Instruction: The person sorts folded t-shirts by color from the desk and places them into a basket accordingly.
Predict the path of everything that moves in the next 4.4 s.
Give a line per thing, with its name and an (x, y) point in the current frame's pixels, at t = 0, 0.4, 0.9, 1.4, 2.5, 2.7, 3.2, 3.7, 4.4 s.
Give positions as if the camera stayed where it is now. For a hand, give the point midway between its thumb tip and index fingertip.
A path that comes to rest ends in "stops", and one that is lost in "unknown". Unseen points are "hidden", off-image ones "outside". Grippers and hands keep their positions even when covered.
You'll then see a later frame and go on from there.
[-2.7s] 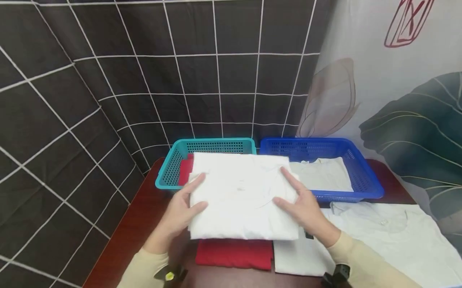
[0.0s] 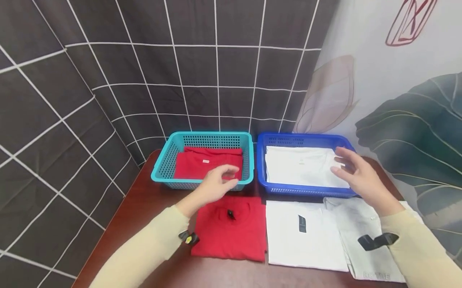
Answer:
red folded t-shirt with black tag: (230, 228) (230, 228) (230, 228) (232, 228) (234, 228) (234, 227) (234, 228) (236, 225) (233, 188)
left hand: (241, 176) (223, 203) (212, 222) (213, 229) (216, 217) (217, 216) (215, 216) (215, 212) (211, 179)
right hand: (338, 159) (310, 185) (268, 224) (257, 230) (252, 222) (250, 220) (251, 219) (254, 216) (253, 180)

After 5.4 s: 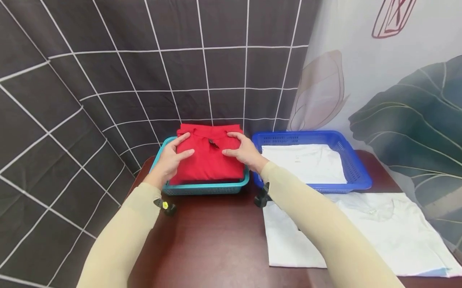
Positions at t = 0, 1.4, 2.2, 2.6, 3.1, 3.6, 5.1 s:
red folded t-shirt with black tag: (209, 154) (207, 166) stops
white folded t-shirt with dark tag: (300, 237) (300, 237) (300, 237) (300, 237) (301, 236) (294, 236) (249, 229)
left hand: (194, 141) (193, 157) (260, 207) (276, 226) (292, 242) (283, 242) (238, 231)
right hand: (227, 143) (223, 150) (298, 182) (320, 207) (312, 231) (304, 232) (263, 224)

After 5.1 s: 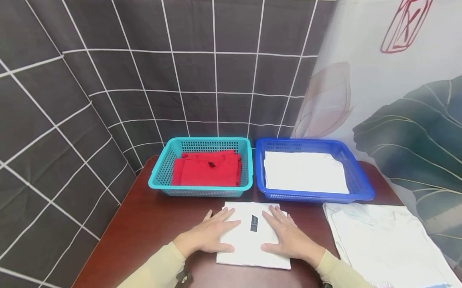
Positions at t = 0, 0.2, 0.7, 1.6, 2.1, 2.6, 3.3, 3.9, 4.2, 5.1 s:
white folded t-shirt with dark tag: (254, 234) (255, 234) (254, 233) (255, 235) (255, 232) (254, 233) (266, 220) (285, 185) (294, 171) (303, 164)
left hand: (240, 235) (235, 223) (230, 218) (237, 215) (237, 218) (238, 220) (245, 210) (267, 175) (278, 159) (289, 151)
right hand: (266, 230) (277, 223) (288, 221) (276, 218) (273, 219) (272, 221) (286, 210) (306, 176) (315, 160) (321, 149)

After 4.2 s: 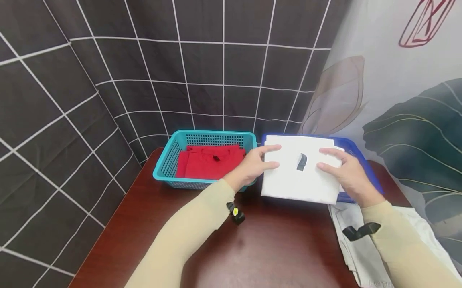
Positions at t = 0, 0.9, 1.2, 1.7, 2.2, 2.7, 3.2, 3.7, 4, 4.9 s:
white folded t-shirt with dark tag: (300, 168) (310, 162) (307, 165) (306, 170) stops
white folded t-shirt with blue print: (375, 246) (375, 246) (375, 246) (375, 246) (375, 246) (375, 246) (375, 246) (394, 251) (394, 250) (351, 253)
left hand: (285, 155) (296, 148) (293, 150) (287, 146) (308, 168) (335, 216) (358, 256) (361, 261) (359, 261) (308, 259)
right hand: (323, 157) (329, 147) (326, 152) (333, 149) (343, 153) (371, 182) (398, 207) (386, 221) (385, 222) (340, 226)

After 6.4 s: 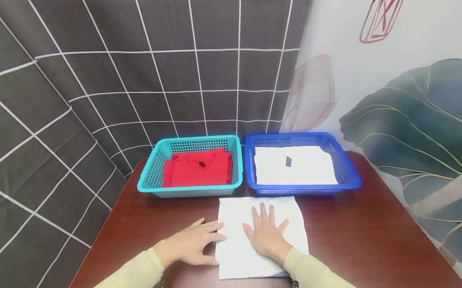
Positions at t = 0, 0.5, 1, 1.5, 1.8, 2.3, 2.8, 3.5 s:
white folded t-shirt with blue print: (262, 236) (263, 236) (262, 236) (262, 236) (263, 235) (262, 234) (267, 228) (287, 187)
left hand: (225, 250) (227, 217) (234, 212) (238, 218) (238, 218) (236, 216) (237, 214) (255, 173)
right hand: (252, 216) (291, 208) (297, 207) (291, 213) (287, 216) (287, 216) (297, 213) (322, 176)

